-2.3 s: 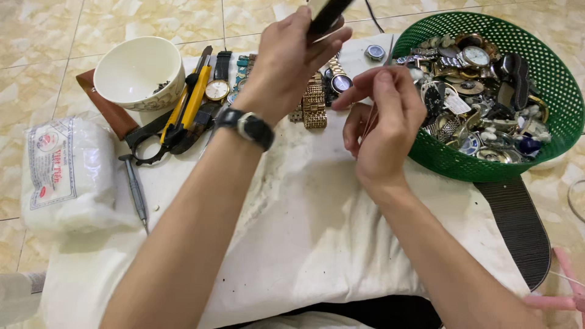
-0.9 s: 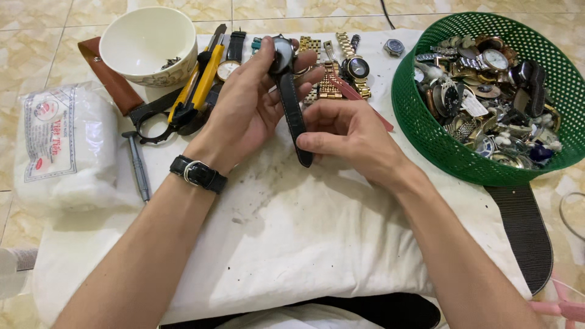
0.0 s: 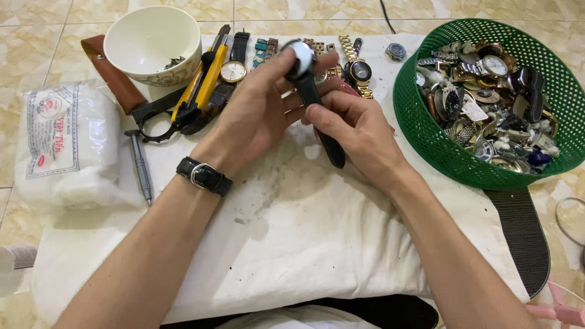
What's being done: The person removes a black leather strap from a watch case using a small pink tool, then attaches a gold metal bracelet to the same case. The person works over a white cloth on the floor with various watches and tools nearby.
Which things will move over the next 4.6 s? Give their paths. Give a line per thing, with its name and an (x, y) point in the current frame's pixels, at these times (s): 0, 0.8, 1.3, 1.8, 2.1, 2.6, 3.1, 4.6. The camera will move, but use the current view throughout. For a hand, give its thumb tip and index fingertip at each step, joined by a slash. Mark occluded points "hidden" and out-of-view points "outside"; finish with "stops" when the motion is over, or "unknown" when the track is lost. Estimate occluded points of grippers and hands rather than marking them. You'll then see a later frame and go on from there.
black round-faced watch: (298, 60) (302, 51) (303, 56) (304, 63) (303, 70) (310, 82) (311, 103) (284, 75)
long black leather strap piece: (322, 123) (338, 102) (330, 85) (337, 121) (336, 106) (344, 92) (343, 104) (317, 134)
left hand: (292, 51)/(315, 57) (285, 52)/(317, 38) (297, 61)/(319, 52) (298, 63)/(318, 58) (304, 71)/(311, 61) (290, 59)/(279, 69) (335, 119)/(330, 98) (270, 60)/(283, 81)
right hand: (311, 108)/(309, 124) (338, 85)/(333, 108) (333, 88)/(336, 109) (325, 95)/(325, 125) (334, 98)/(337, 115) (356, 92)/(353, 109) (351, 102)/(338, 104) (351, 89)/(358, 76)

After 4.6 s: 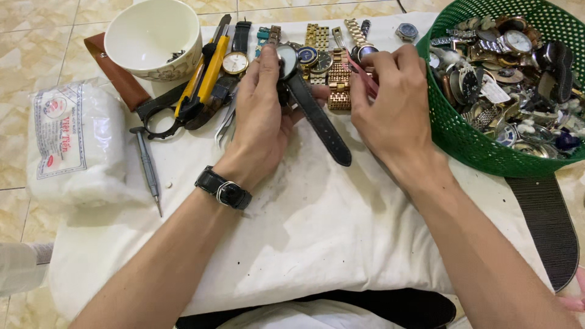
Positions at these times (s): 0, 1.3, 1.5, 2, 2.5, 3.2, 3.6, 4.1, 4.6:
black round-faced watch: (285, 62) (298, 69) (299, 68) (295, 72) (291, 68) (295, 64) (303, 61) (316, 65) (300, 65)
long black leather strap piece: (322, 123) (341, 101) (339, 104) (327, 108) (310, 99) (318, 134) (346, 122) (360, 103) (322, 116)
pink tweezers: (366, 79) (325, 92) (321, 95) (313, 100) (305, 100) (343, 82) (365, 71) (383, 68) (347, 104)
left hand: (270, 46)/(285, 70) (297, 61)/(298, 66) (296, 61)/(300, 62) (293, 58)/(292, 64) (286, 52)/(291, 59) (280, 39)/(288, 74) (291, 45)/(310, 47) (312, 38)/(317, 70) (294, 44)/(305, 63)
right hand: (357, 75)/(365, 60) (330, 93)/(330, 86) (328, 93)/(329, 89) (318, 96)/(320, 92) (306, 102)/(314, 99) (324, 76)/(323, 91) (325, 85)/(332, 80) (343, 64)/(352, 69) (308, 95)/(323, 91)

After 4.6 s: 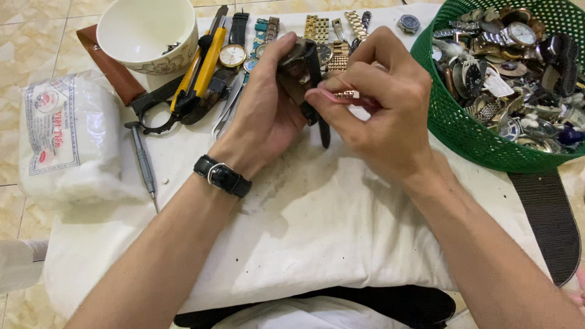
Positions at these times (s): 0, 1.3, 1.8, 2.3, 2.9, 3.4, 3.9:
black round-faced watch: (298, 57) (307, 62) (301, 61) (289, 73) (274, 73) stops
long black leather strap piece: (321, 110) (321, 120) (334, 114) (330, 126) (299, 118) (287, 100) (287, 99)
pink tweezers: (347, 97) (368, 55) (352, 60) (338, 79) (322, 107) (298, 119) (302, 122)
left hand: (293, 35)/(303, 55) (299, 38)/(302, 72) (290, 32)/(298, 64) (274, 38)/(278, 79) (249, 38)/(264, 77) (242, 36)/(258, 73) (245, 37)/(258, 73)
right hand: (307, 87)/(322, 84) (328, 57)/(341, 70) (321, 63)/(332, 75) (300, 89)/(315, 102) (294, 99)/(290, 106) (293, 112)/(285, 90) (298, 107)/(297, 110)

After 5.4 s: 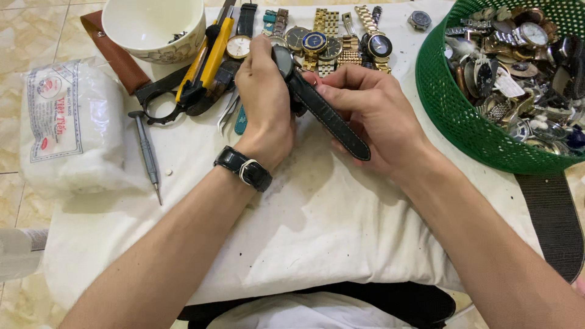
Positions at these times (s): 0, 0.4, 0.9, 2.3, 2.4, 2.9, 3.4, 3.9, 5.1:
long black leather strap piece: (331, 118) (330, 119) (333, 117) (329, 122) (327, 123) (326, 127) (329, 127) (329, 126) (307, 83)
pink tweezers: (315, 83) (315, 82) (313, 82) (316, 85) (316, 85) (313, 87) (318, 80) (323, 73) (340, 113)
left hand: (264, 40)/(264, 70) (269, 39)/(276, 64) (272, 42)/(284, 64) (263, 45)/(278, 67) (261, 46)/(272, 70) (263, 46)/(267, 74) (270, 44)/(284, 63) (292, 46)/(289, 66) (241, 28)/(269, 63)
right hand: (317, 89)/(327, 93) (317, 87)/(319, 88) (318, 82)/(325, 93) (315, 84)/(321, 93) (314, 85)/(321, 95) (311, 89)/(318, 99) (319, 89)/(322, 96) (323, 70)/(320, 69) (307, 64)/(321, 78)

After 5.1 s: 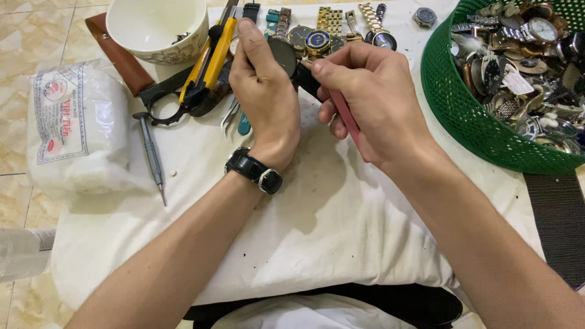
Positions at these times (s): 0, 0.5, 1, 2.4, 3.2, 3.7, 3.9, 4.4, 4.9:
black round-faced watch: (281, 58) (281, 57) (282, 57) (285, 60) (288, 59) (285, 58) (284, 56) (284, 56) (279, 43)
long black leather strap piece: (310, 82) (307, 81) (306, 80) (307, 85) (318, 85) (323, 83) (323, 83) (346, 115) (338, 108)
pink tweezers: (344, 111) (341, 109) (338, 106) (331, 103) (344, 100) (355, 105) (357, 106) (364, 116) (370, 118)
left hand: (243, 27)/(272, 62) (245, 27)/(275, 38) (248, 26)/(276, 44) (250, 27)/(278, 52) (253, 26)/(273, 71) (250, 24)/(281, 64) (255, 22)/(290, 57) (255, 25)/(289, 51) (252, 36)/(290, 53)
right hand: (310, 63)/(324, 77) (309, 65)/(321, 74) (307, 63)/(325, 75) (307, 70)/(323, 81) (320, 63)/(333, 74) (328, 56)/(342, 67) (328, 56)/(343, 66) (335, 80)/(349, 86) (328, 112)/(331, 98)

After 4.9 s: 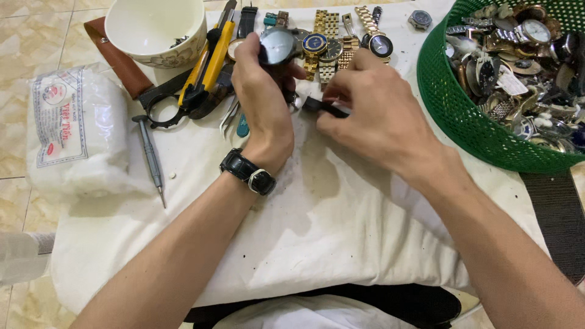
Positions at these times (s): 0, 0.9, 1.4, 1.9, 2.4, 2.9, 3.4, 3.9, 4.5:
black round-faced watch: (276, 47) (308, 49) (309, 48) (298, 53) (297, 53) (286, 50) (283, 46) (278, 48) (278, 52)
long black leather strap piece: (335, 111) (342, 126) stops
pink tweezers: (367, 120) (379, 124) (380, 39) (345, 65) (385, 60) (376, 72) (364, 78) (339, 99) (345, 93)
left hand: (249, 40)/(287, 57) (289, 20)/(320, 35) (302, 21)/(305, 53) (291, 23)/(291, 62) (290, 21)/(299, 59) (277, 16)/(285, 56) (269, 12)/(287, 44) (262, 11)/(279, 45) (255, 22)/(290, 51)
right hand: (325, 114)/(328, 100) (323, 45)/(322, 58) (337, 42)/(339, 49) (321, 71)/(323, 51) (319, 60)/(319, 59) (308, 74)/(315, 59) (316, 67)/(325, 85) (291, 92)/(337, 100) (321, 62)/(332, 65)

